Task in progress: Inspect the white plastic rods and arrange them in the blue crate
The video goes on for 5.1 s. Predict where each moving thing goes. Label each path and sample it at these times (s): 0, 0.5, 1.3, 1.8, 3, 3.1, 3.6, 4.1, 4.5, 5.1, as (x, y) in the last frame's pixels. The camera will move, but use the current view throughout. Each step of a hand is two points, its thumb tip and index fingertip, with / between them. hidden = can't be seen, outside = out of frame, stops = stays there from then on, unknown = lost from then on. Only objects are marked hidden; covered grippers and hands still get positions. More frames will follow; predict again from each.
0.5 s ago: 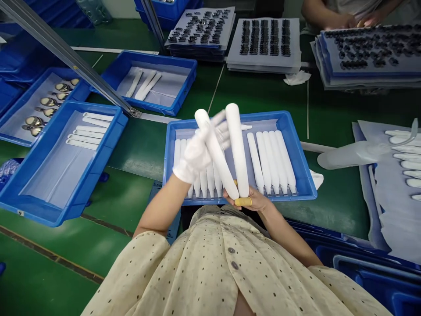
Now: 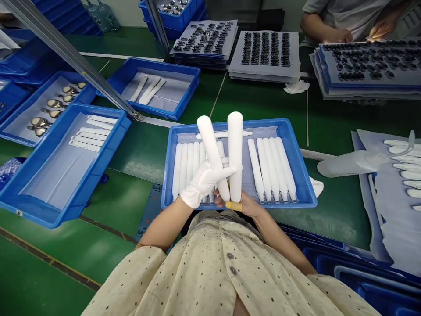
white plastic rod: (214, 158) (203, 156) (217, 160) (218, 159) (194, 132) (195, 134) (197, 159) (211, 162) (221, 168) (231, 171)
white plastic rod: (235, 158) (238, 160) (234, 161) (237, 158) (226, 163) (225, 164) (240, 169) (231, 167) stops
left hand: (238, 168)/(239, 165) (209, 145)/(220, 144) (226, 159)/(222, 143) (216, 151)/(223, 152) (218, 139)/(217, 142) (215, 134)/(215, 143) (197, 137)/(201, 131) (220, 151)/(218, 136) (227, 135)/(222, 145) (224, 134)/(225, 126)
right hand: (226, 205)/(216, 191) (239, 171)/(236, 160) (236, 175)/(227, 163) (238, 172)/(233, 157) (238, 188)/(230, 175) (237, 191)/(229, 178) (240, 165)/(242, 153) (225, 169)/(219, 169) (226, 184)/(221, 189) (242, 180)/(224, 181)

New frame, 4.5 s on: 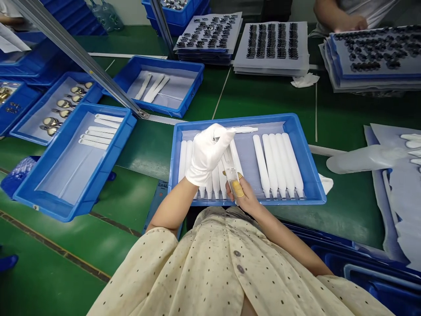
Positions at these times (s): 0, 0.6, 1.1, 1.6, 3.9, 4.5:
white plastic rod: (227, 164) (237, 166) (245, 164) stops
white plastic rod: (261, 165) (261, 165) (261, 165) (261, 165) (217, 163) (225, 149)
white plastic rod: (270, 165) (270, 165) (270, 165) (270, 165) (229, 156) (238, 148)
left hand: (234, 129)/(228, 141) (230, 128)/(232, 121) (240, 200)/(243, 185) (249, 188)/(252, 177) (214, 100)/(216, 91) (248, 162)/(252, 156)
right hand: (232, 180)/(227, 185) (248, 176)/(230, 177) (245, 172)/(248, 159) (292, 165)/(297, 155) (243, 207)/(230, 195) (238, 185)/(237, 165)

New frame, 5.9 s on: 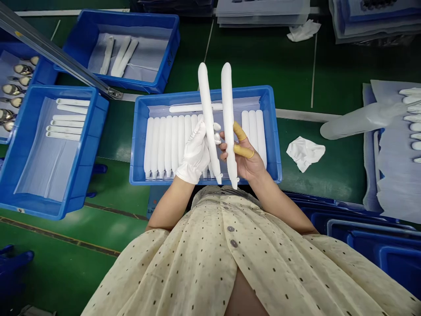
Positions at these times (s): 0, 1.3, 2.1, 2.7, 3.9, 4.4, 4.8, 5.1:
white plastic rod: (209, 123) (170, 87) (188, 136) (192, 140) (214, 147) (224, 146) stops
white plastic rod: (229, 125) (217, 140) (226, 145) (224, 146) (219, 144) stops
left hand: (203, 116)/(214, 123) (203, 102)/(201, 117) (192, 122)/(198, 127) (200, 123)/(203, 113) unknown
right hand: (229, 147)/(224, 124) (232, 165)/(223, 155) (225, 145)/(229, 132) (221, 148)/(226, 135) (228, 157)/(213, 160) (226, 154)/(225, 153) (244, 113)/(243, 112) (243, 105)/(243, 109)

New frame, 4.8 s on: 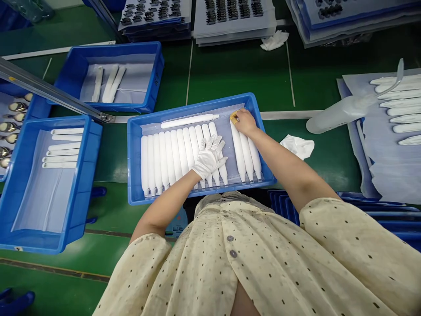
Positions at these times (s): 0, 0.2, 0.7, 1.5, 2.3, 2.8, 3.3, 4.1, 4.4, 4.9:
white plastic rod: (238, 151) (238, 151) (238, 151) (237, 148) (190, 113) (198, 150) (198, 141) (199, 144) (198, 143) (198, 140)
white plastic rod: (247, 150) (247, 150) (247, 150) (247, 147) (206, 107) (212, 137) (217, 133) (220, 138) (224, 134) (216, 133)
left hand: (226, 158)/(224, 143) (224, 158)/(222, 141) (222, 148)/(218, 133) (241, 141)/(237, 126) (235, 146)/(236, 141) (174, 93)/(188, 88) (222, 144)/(228, 138) (208, 136)/(206, 129) (195, 129)/(201, 120) (194, 130)/(208, 142)
right hand: (232, 120)/(231, 119) (229, 113)/(231, 116) (228, 118)/(230, 118) (227, 100)/(225, 110) (220, 175)/(220, 166) (230, 190)/(217, 185) (224, 180)/(218, 155) (225, 154)/(216, 142) (224, 149)/(222, 133) (221, 159)/(214, 138)

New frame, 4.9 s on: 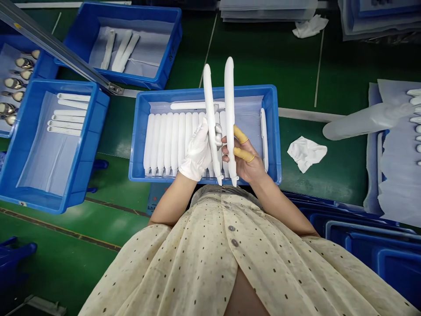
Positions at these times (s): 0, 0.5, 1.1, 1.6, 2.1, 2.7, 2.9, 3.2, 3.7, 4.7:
white plastic rod: (212, 124) hidden (178, 108) (179, 127) (208, 138) (252, 142) (246, 143) (242, 141) stops
white plastic rod: (230, 121) (231, 123) (233, 145) (233, 146) (235, 142) stops
white plastic rod: (197, 105) (197, 105) (197, 105) (197, 105) (197, 105) (197, 105) (197, 105) (197, 105) (207, 102) (266, 118)
white plastic rod: (264, 140) (264, 140) (264, 140) (264, 140) (264, 140) (264, 140) (264, 140) (264, 140) (264, 140) (277, 135)
left hand: (208, 113)/(220, 129) (215, 127)/(225, 134) (195, 92)/(203, 99) (215, 122)/(219, 112) unknown
right hand: (231, 149)/(226, 127) (235, 154)/(231, 136) (234, 157)/(231, 145) (236, 146)/(237, 136) (221, 160)/(215, 162) (244, 146)/(247, 133) (243, 151)/(245, 144) (249, 125)/(243, 125) (229, 113)/(230, 106) (268, 93)/(267, 88)

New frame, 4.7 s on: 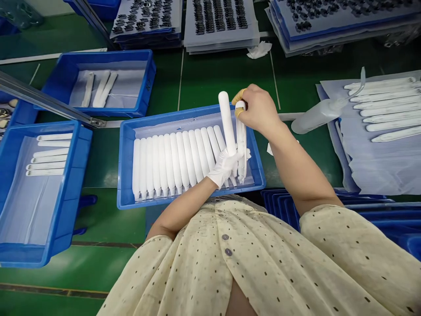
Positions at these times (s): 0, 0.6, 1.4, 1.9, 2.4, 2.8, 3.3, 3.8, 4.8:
white plastic rod: (228, 128) (140, 114) (120, 114) (148, 134) (156, 139) (137, 172) (150, 151) (140, 149) (168, 147)
white plastic rod: (241, 140) (170, 112) (165, 115) (182, 126) (186, 129) (184, 153) (194, 141) (199, 137) (204, 141)
left hand: (247, 149)/(244, 145) (187, 127)/(190, 115) (192, 145)/(190, 127) (210, 153)/(211, 148) (213, 154)/(213, 145) (144, 77)/(173, 92) (191, 137)/(208, 121) (187, 139)/(194, 131) (186, 140)/(196, 146)
right hand: (233, 105)/(232, 101) (206, 169)/(207, 162) (206, 172)/(206, 159) (201, 183)/(201, 167) (206, 185)/(206, 181) (219, 195)/(208, 193) (214, 189)/(207, 189) (208, 156)/(210, 134) (215, 150)/(208, 138)

